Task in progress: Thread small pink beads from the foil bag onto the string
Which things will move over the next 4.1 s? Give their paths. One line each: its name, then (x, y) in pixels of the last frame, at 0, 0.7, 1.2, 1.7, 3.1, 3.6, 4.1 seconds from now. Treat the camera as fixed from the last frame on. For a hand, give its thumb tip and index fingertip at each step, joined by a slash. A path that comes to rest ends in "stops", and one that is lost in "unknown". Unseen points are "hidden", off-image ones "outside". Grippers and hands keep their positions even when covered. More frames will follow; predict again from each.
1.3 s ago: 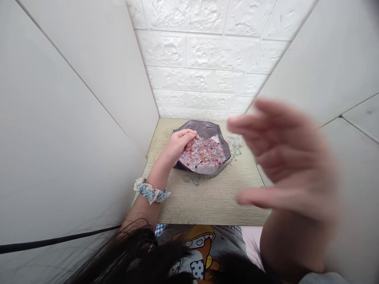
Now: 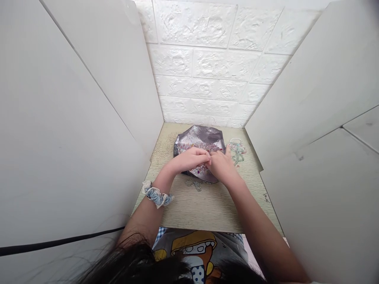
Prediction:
left hand: (211, 159)/(210, 166) (208, 153)/(209, 160) (209, 151)/(211, 158) (210, 151)/(210, 159) (210, 152)/(209, 160) (209, 153)/(208, 160) (214, 154)/(206, 163)
right hand: (208, 160)/(208, 163) (214, 149)/(212, 149) (213, 149)/(212, 148) (211, 150)/(211, 149) (211, 150)/(211, 150) (209, 153)/(208, 153) (211, 154)/(210, 157)

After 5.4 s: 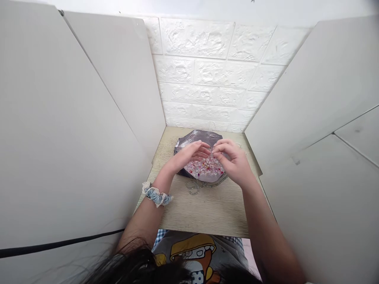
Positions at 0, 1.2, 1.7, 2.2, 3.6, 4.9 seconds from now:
left hand: (202, 141)/(210, 149) (191, 138)/(192, 141) (195, 142)/(197, 145) (191, 138)/(191, 140) (188, 134)/(189, 136) (182, 131)/(181, 132)
right hand: (216, 153)/(213, 155) (200, 152)/(195, 152) (208, 164)/(203, 162) unknown

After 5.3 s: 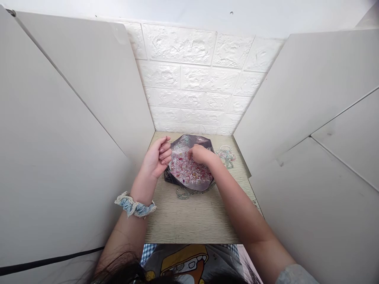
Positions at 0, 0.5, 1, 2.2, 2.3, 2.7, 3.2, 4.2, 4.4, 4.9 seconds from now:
small dark red bead: hidden hidden hidden (192, 157) (192, 157) (192, 157) (192, 157) (192, 159) (193, 157) (206, 167)
left hand: (169, 139)/(168, 140) (169, 139)/(169, 139) (170, 139)/(170, 140) (193, 159)/(193, 165) (192, 158)/(193, 165) (192, 158)/(192, 165) (193, 158)/(192, 165) (194, 157)/(187, 166) (195, 155)/(189, 164) (189, 169)/(184, 178)
right hand: (195, 157)/(188, 159) (192, 152)/(185, 154) (186, 155)/(178, 158) (195, 157)/(193, 156) (194, 157)/(193, 156) (194, 158)/(194, 157) (193, 158)/(193, 157) (194, 159)/(194, 163) (193, 160)/(193, 163) (213, 154)/(212, 156)

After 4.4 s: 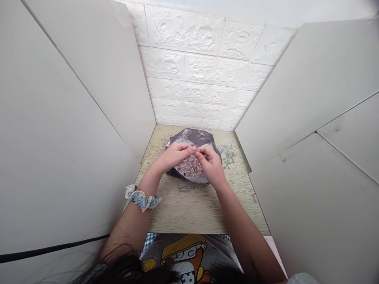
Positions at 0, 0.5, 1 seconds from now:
clear string with pale beads: (190, 187) (193, 187) (198, 185)
small dark red bead: (195, 150) (209, 161) hidden
left hand: (198, 148)/(191, 158) (192, 162)/(187, 170) (183, 169)/(186, 179)
right hand: (196, 153)/(195, 157) (216, 148)/(215, 150) (245, 139)/(246, 143)

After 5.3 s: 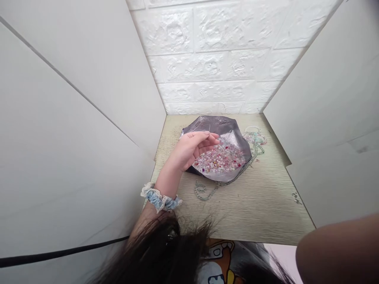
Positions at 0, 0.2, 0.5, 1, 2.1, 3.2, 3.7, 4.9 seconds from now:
left hand: (211, 133)/(216, 141) (211, 133)/(217, 137) (212, 135)/(215, 141) (215, 136)/(218, 143) (217, 139)/(215, 149) (219, 145)/(224, 147) (219, 143)/(223, 146) (226, 143)/(232, 143)

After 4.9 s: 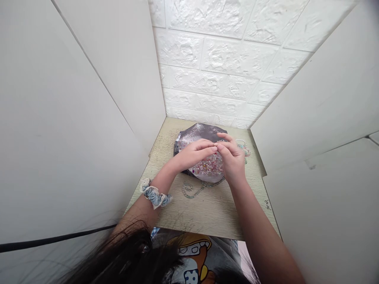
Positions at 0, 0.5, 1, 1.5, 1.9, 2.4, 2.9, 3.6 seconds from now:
left hand: (217, 149)/(221, 150) (210, 139)/(209, 148) (214, 146)/(208, 154) (209, 143)/(209, 148) (211, 145)/(210, 152) (214, 148)/(214, 153) (215, 148)/(216, 154) (211, 148)/(212, 154)
right hand: (219, 146)/(215, 148) (216, 143)/(213, 146) (212, 148)/(208, 149) (210, 163)/(209, 167) (216, 145)/(213, 143) (215, 149)/(214, 146) (214, 149)/(216, 146) (215, 147)/(209, 146)

